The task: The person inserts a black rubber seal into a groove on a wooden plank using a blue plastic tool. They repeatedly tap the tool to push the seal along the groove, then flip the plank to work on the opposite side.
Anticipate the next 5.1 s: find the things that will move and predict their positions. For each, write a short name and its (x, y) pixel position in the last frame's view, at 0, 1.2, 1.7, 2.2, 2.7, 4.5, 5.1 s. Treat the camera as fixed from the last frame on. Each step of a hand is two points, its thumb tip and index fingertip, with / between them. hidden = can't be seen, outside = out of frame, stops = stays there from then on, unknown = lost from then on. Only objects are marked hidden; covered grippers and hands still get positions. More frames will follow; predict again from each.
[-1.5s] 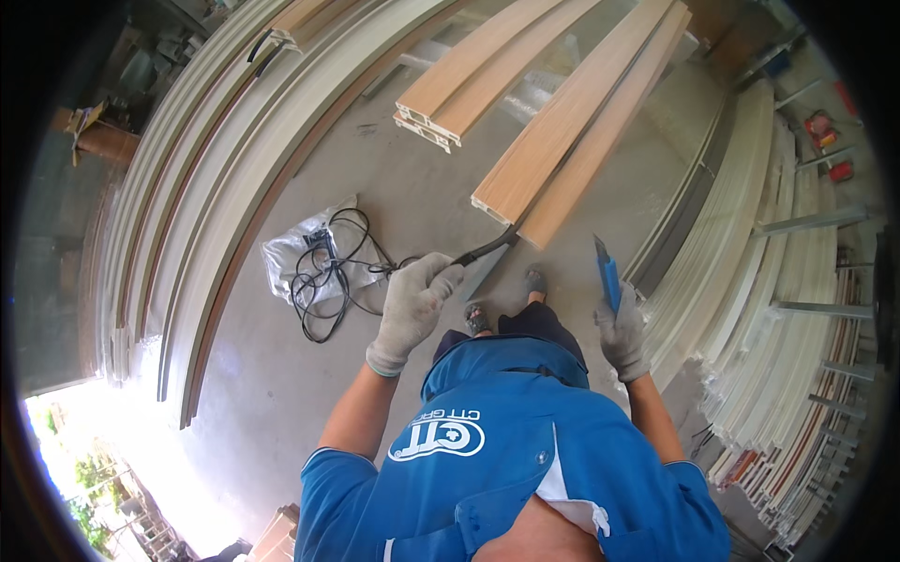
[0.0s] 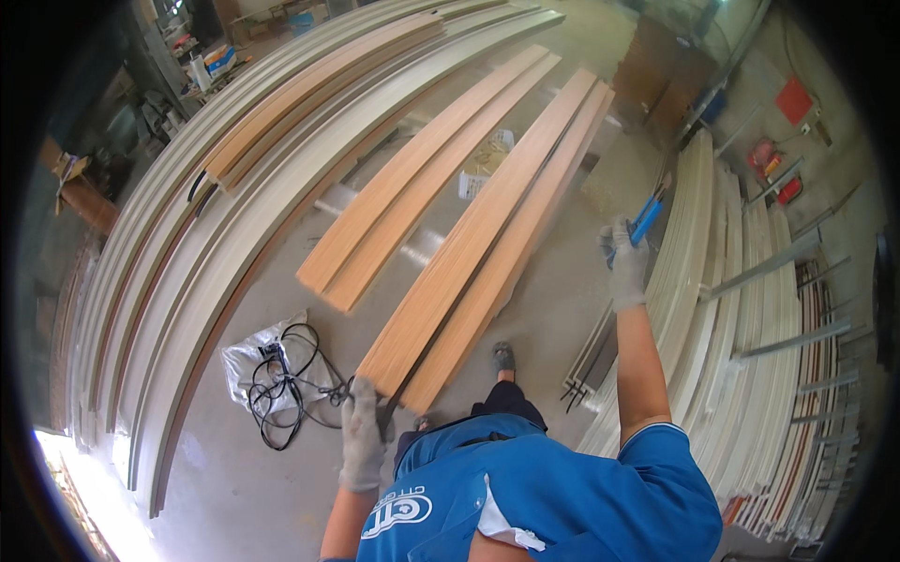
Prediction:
blue utility knife: (645, 221) (603, 70) (547, 40) (536, 47) (580, 41) (514, 23) (565, 21)
long black rubber seal strip: (352, 395) (350, 439) (354, 477) (268, 336) (324, 410) (250, 347) (231, 377)
wood-grain planks with black seal: (492, 239) (515, 207) (511, 240) (511, 240) (511, 240) (378, 110) (357, 112)
grooved wood-grain plank: (422, 169) (422, 169) (422, 169) (410, 202) (485, 269) stops
left hand: (357, 379)/(380, 390) (347, 414)/(346, 418) (282, 460)/(292, 468) (274, 311)/(286, 337) (268, 406)/(273, 403) (169, 290)/(180, 311) (147, 394)/(163, 381)
right hand: (618, 215)/(617, 222) (597, 77)/(600, 89) (543, 52)/(546, 57) (535, 55)/(538, 63) (579, 53)/(589, 57) (497, 26)/(498, 30) (552, 28)/(553, 33)

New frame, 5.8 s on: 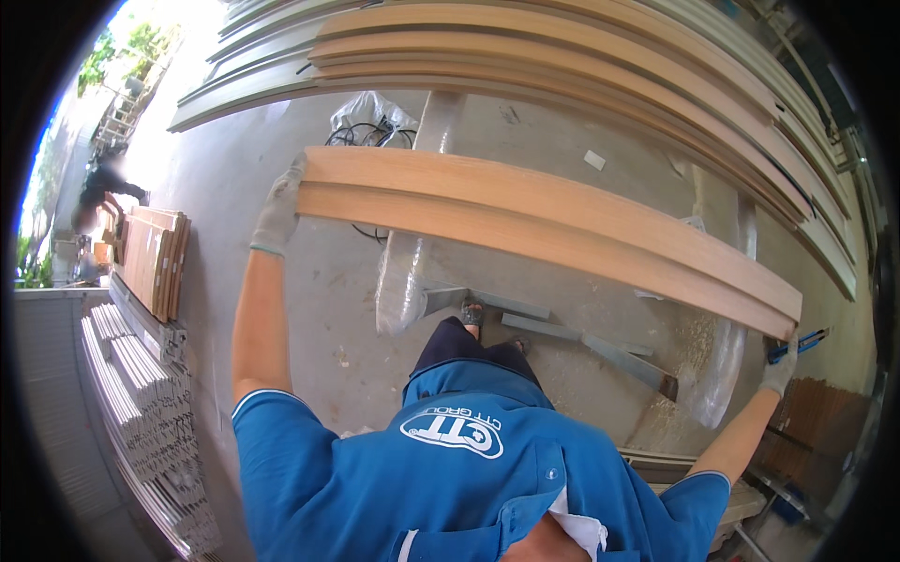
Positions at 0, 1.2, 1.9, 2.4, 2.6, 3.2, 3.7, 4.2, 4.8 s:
blue utility knife: (802, 344) (802, 371) (718, 252) (696, 274) (655, 322) (783, 318) (799, 434) (791, 467) (782, 386)
long black rubber seal strip: (352, 138) (282, 78) (472, 217) (459, 188) (470, 204) (481, 187) (759, 364) (715, 369) (705, 333)
grooved wood-grain plank: (562, 225) (567, 287) stops
right hand: (798, 331)/(792, 327) (798, 378)/(796, 362) (689, 267)/(722, 211) (684, 315)/(723, 286) (657, 319)/(671, 292) (699, 267)/(745, 218) (823, 419)/(837, 405) (807, 448)/(810, 436) (786, 367)/(784, 362)

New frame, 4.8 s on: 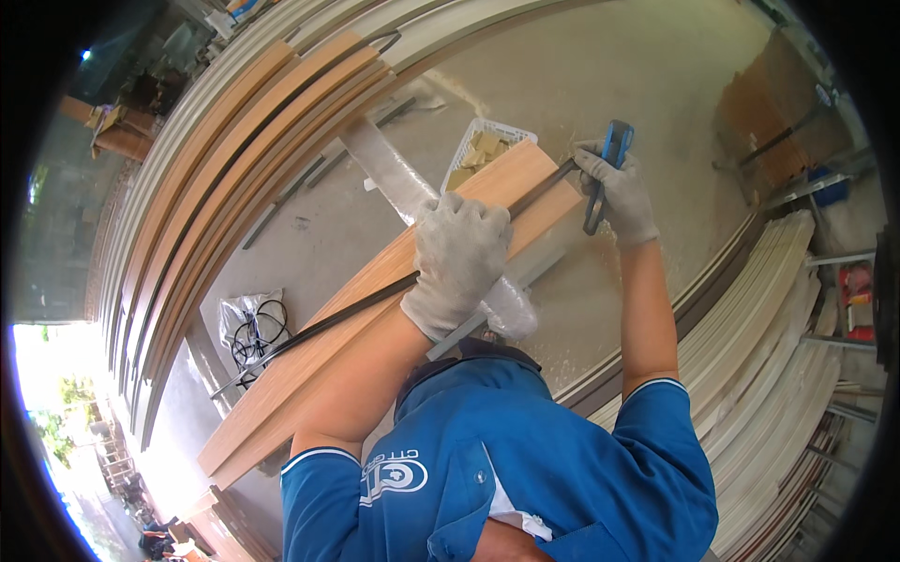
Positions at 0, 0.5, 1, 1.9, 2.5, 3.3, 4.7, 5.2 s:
blue utility knife: (609, 169) (606, 165) (625, 173) (604, 202) (549, 204) (497, 258) (430, 299) (312, 403)
long black rubber seal strip: (394, 288) (321, 324) (319, 323) (392, 309) (384, 338) (295, 359) (278, 423) (273, 434)
left hand: (504, 232)/(493, 230) (549, 186)/(546, 154) (553, 183)/(540, 151) (341, 363)/(334, 357) (369, 355)/(360, 348) (374, 349)/(368, 341) (261, 449)/(256, 444) (267, 445)/(263, 439)
right hand: (582, 152)/(579, 149) (580, 150)/(576, 144) (608, 161)/(616, 151) (603, 210)/(620, 185) (551, 214)/(568, 200) (491, 272)/(508, 248) (427, 309)/(446, 288) (318, 418)/(320, 400)

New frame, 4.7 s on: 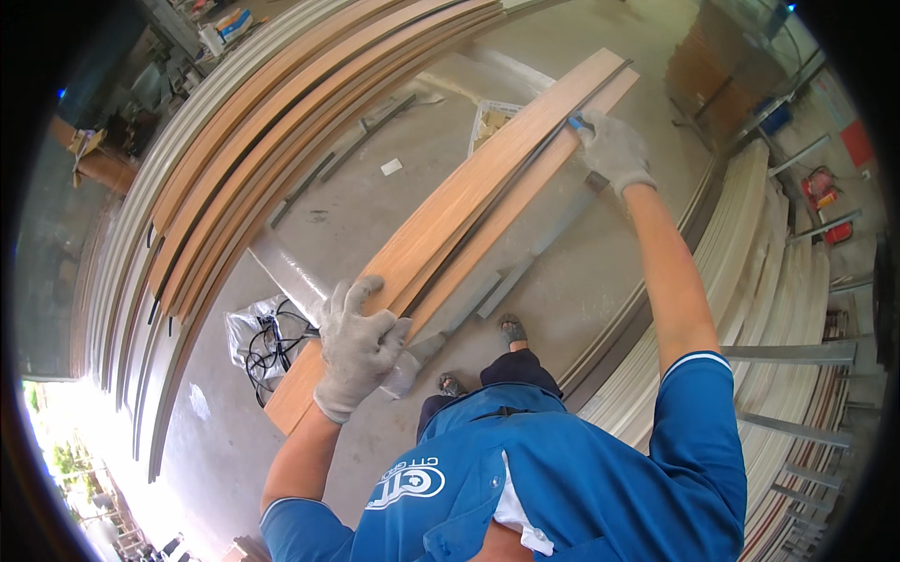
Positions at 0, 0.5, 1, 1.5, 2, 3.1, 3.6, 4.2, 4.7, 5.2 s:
blue utility knife: (578, 126) (491, 226) (471, 254) (475, 255) (485, 251) (358, 394) (378, 370) (332, 423) (295, 484) (339, 481)
long black rubber seal strip: (443, 267) (428, 292) (352, 324) (382, 349) (337, 384) (307, 413) (305, 414) (310, 405) (256, 460) (286, 441)
left hand: (407, 326)/(391, 330) (418, 316)/(404, 317) (273, 393)/(278, 389) (313, 443)/(311, 440) (321, 434)/(311, 420) (329, 439)/(324, 423) (320, 430)/(317, 414) (319, 421)/(316, 407) (317, 499)/(322, 476) (309, 459)/(309, 448)
right hand: (580, 129)/(586, 119) (502, 241)/(503, 219) (480, 265)/(479, 240) (482, 265)/(481, 239) (481, 258)/(493, 235) (361, 412)/(365, 386) (376, 384)/(389, 364) (333, 438)/(335, 415) (283, 484)/(294, 459) (354, 507)/(348, 480)

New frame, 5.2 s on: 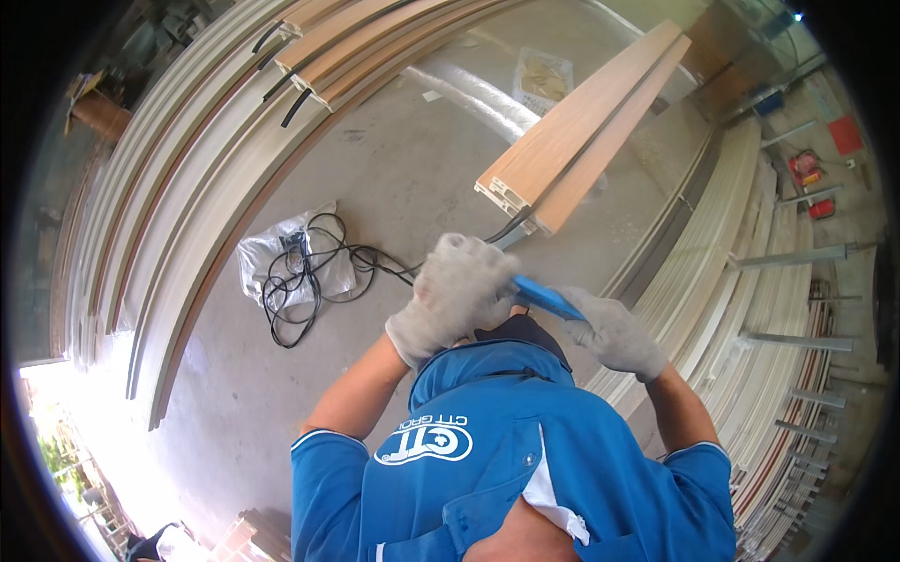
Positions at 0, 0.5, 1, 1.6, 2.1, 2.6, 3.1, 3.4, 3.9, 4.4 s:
blue utility knife: (544, 296) (546, 280) (529, 273) (560, 307) (701, 201) (714, 54) (687, 36) (695, 29) outside outside
long black rubber seal strip: (499, 233) (489, 252) (501, 255) (410, 229) (404, 241) (464, 255) (444, 268) (383, 269) (352, 256) (394, 214)
grooved wood-grain plank: (591, 124) (591, 124) (591, 124) (591, 124) (591, 124) (591, 124) (593, 109) (591, 92) (486, 79) (456, 61)
left hand: (498, 279)/(504, 260) (484, 265)/(479, 270) (501, 270)/(498, 285) (434, 263)/(444, 261) (467, 247)/(465, 250) (469, 233)/(465, 238) (438, 238)/(447, 258) (393, 216)/(384, 241) (288, 209)/(292, 226) (306, 186)/(298, 189)
right hand: (567, 327)/(557, 292) (553, 306)/(562, 289) (535, 289)/(545, 284) (570, 318)/(579, 312) (685, 205)/(687, 213) (700, 52)/(697, 62) (676, 41)/(677, 43) (680, 28)/(679, 31) (608, 6)/(612, 10) outside

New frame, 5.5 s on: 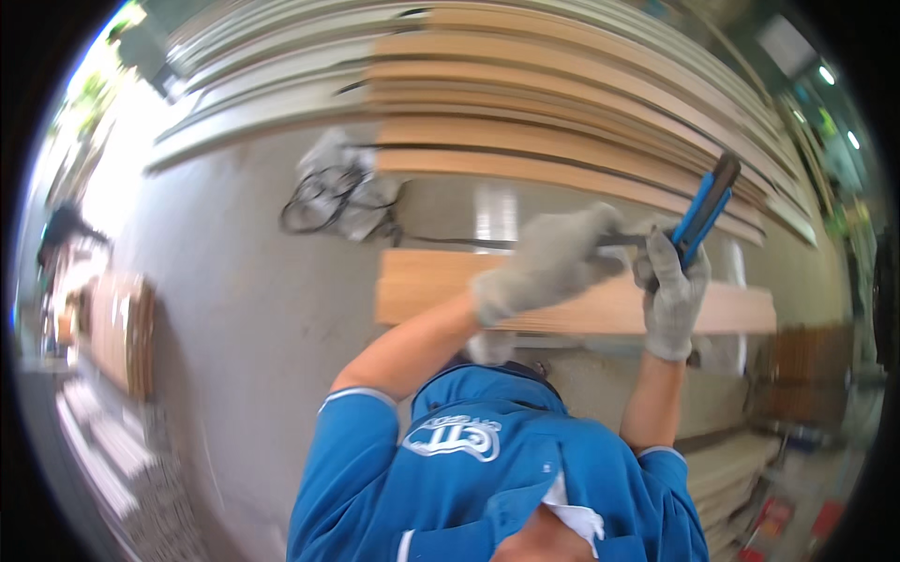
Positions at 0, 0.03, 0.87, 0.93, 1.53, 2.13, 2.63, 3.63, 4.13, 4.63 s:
blue utility knife: (703, 211) (726, 217) (785, 291) (779, 290) (776, 299) (767, 292) (774, 279) (769, 295) (755, 296) (739, 289)
long black rubber seal strip: (485, 244) (494, 240) (694, 280) (692, 280) (699, 285) (732, 297) (732, 296) (706, 287) (705, 291) (701, 293)
left hand: (607, 258)/(604, 225) (615, 261)/(613, 227) (754, 297)/(753, 292) (750, 298)/(748, 294) (747, 336)/(753, 303) (747, 336)/(756, 306) (754, 335)/(758, 303) (703, 285)/(698, 265) (698, 291)/(693, 293) (701, 292)/(693, 291)
right hand: (652, 237)/(653, 233) (679, 236)/(678, 234) (773, 296)/(771, 294) (767, 295)/(764, 294) (764, 306)/(762, 305) (762, 310)/(757, 310) (776, 290)/(765, 290) (772, 303)/(771, 289) (761, 301)/(756, 291) (746, 293)/(738, 284)

